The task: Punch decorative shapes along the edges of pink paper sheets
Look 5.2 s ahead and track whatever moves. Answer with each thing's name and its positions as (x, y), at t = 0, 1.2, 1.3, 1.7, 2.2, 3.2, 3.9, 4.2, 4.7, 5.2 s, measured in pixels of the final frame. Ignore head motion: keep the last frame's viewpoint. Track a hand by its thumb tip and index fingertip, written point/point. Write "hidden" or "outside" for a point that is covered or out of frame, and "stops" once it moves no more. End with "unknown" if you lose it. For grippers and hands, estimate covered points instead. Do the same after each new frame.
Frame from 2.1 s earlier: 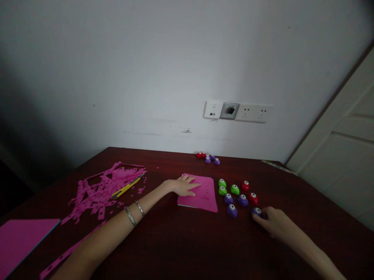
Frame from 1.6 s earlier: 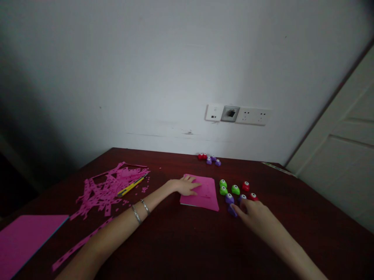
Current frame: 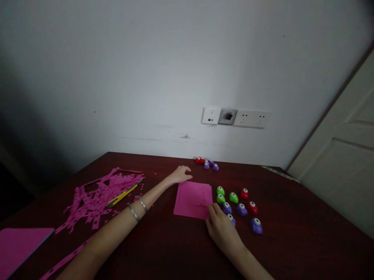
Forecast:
small pink paper sheet: (196, 197) (192, 192) (192, 193) (189, 204) (186, 217) (180, 226) stops
red craft punch: (198, 161) (197, 161) (197, 161) (187, 162) (179, 171) (186, 184) (190, 184) (193, 182) (197, 185) (199, 188)
left hand: (192, 177)/(191, 172) (198, 162)/(196, 161) (198, 162)/(195, 162) (189, 164)/(186, 164) (181, 174)/(177, 175) (187, 188)/(183, 188) (189, 190)/(191, 185) (187, 191)/(194, 181) (188, 197)/(197, 185) (189, 194)/(197, 184)
right hand: (212, 216)/(205, 211) (212, 215)/(205, 211) (211, 215)/(205, 212) (211, 215)/(206, 212) (207, 212)/(205, 205) (190, 202)/(191, 186) (190, 196)/(194, 182) (191, 191)/(193, 181) (195, 188)/(196, 186) (197, 189)/(200, 190)

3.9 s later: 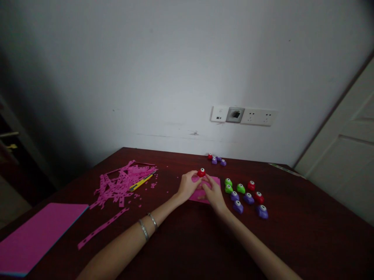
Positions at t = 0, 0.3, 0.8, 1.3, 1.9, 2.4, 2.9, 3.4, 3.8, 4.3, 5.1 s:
small pink paper sheet: (200, 188) (200, 188) (200, 188) (200, 188) (205, 181) (205, 179) (205, 179) (204, 178) stops
red craft punch: (202, 173) (204, 171) (208, 173) (210, 175) (215, 196) (216, 198) (216, 198) (219, 196) (219, 195) stops
left hand: (201, 179)/(202, 175) (199, 179)/(204, 171) (199, 184)/(207, 174) (201, 182)/(208, 173) (196, 181)/(194, 178) (195, 184)/(193, 180) (195, 184)/(196, 178) (193, 178)/(193, 179) stops
right hand: (202, 183)/(204, 172) (203, 177)/(204, 171) (206, 175)/(207, 175) (208, 177)/(210, 178) (215, 199)/(221, 204) (216, 204)/(217, 205) (217, 203)/(217, 205) (220, 200)/(220, 202) (220, 199)/(220, 202) (223, 197)/(225, 202) (221, 196)/(224, 203)

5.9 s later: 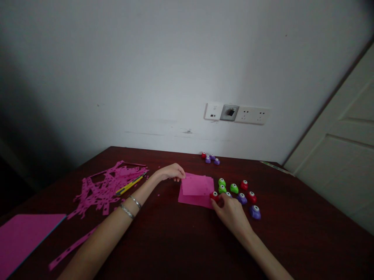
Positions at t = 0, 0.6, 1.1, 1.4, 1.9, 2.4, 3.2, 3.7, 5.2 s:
small pink paper sheet: (195, 185) (195, 186) (198, 191) stops
red craft punch: (214, 197) (210, 198) (208, 199) (207, 199) stops
left hand: (183, 178)/(185, 179) (184, 179)/(186, 180) (188, 183)/(188, 184) (188, 184)/(189, 185) (191, 181)/(190, 180) (195, 193)/(194, 188) (195, 178)/(194, 181) (205, 183)/(196, 191) (208, 195)/(196, 198)
right hand: (214, 199)/(217, 205) (210, 200)/(214, 205) (207, 200)/(211, 205) (206, 201)/(210, 205) (205, 203)/(210, 205) (208, 204)/(210, 207) (209, 192)/(216, 200) (203, 193)/(211, 197) (204, 195)/(210, 200)

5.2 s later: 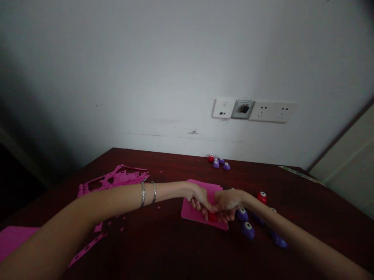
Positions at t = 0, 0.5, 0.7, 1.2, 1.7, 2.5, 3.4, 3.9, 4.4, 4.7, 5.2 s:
small pink paper sheet: (203, 207) (203, 207) (203, 207) (207, 203) (206, 203) (206, 195) (202, 190) (204, 204) stops
red craft punch: (213, 216) (213, 219) (213, 219) (212, 215) (212, 215) (215, 209) (215, 208) (246, 184) (241, 183) stops
left hand: (218, 215)/(202, 214) (225, 220)/(216, 225) (219, 218)/(209, 216) (204, 216)/(202, 205) (201, 218)/(202, 202) (197, 181)/(191, 188) (194, 188)/(191, 190) (196, 198)/(188, 198) unknown

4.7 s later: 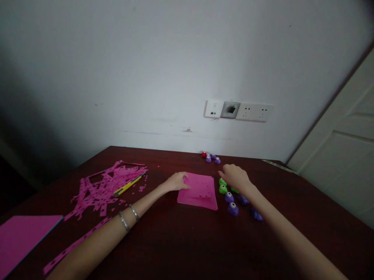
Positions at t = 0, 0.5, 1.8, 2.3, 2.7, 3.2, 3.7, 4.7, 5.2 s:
purple craft punch: (208, 159) (208, 159) (209, 157) (208, 157) (203, 154) (194, 166) (194, 183) (199, 185) (206, 195)
left hand: (190, 188)/(189, 179) (190, 188)/(189, 180) (214, 162)/(205, 156) (209, 161)/(204, 158) (205, 158)/(201, 159) (195, 172)/(192, 168) (195, 190)/(192, 183) (199, 192)/(198, 185) (188, 183)/(185, 178)
right hand: (221, 173)/(225, 174) (213, 197)/(211, 200) (212, 197)/(209, 198) (212, 198)/(209, 198) (212, 198)/(210, 199) (211, 199)/(211, 200) (210, 196)/(208, 196) (199, 187)/(202, 193) (206, 195)/(211, 203)

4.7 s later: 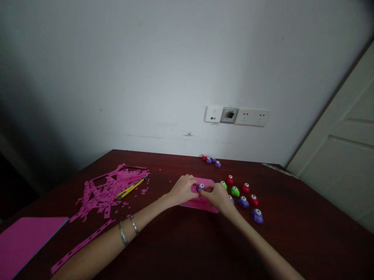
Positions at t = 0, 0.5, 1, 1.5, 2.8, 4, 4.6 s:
small pink paper sheet: (199, 195) (198, 193) (198, 193) (198, 193) (201, 187) (202, 193) (200, 194)
purple craft punch: (200, 188) (208, 198) (208, 202) (207, 202) (212, 199) (207, 202) (206, 203)
left hand: (200, 195)/(200, 188) (189, 186)/(186, 182) (191, 192)/(188, 183) (190, 188)/(189, 185) (191, 183)/(191, 182) (194, 187)/(193, 186) (193, 187)/(192, 187)
right hand: (201, 190)/(203, 196) (207, 198)/(212, 206) (208, 204)/(211, 211) (208, 204)/(212, 211) (211, 201)/(217, 207) (206, 203)/(212, 208) (205, 205)/(212, 209)

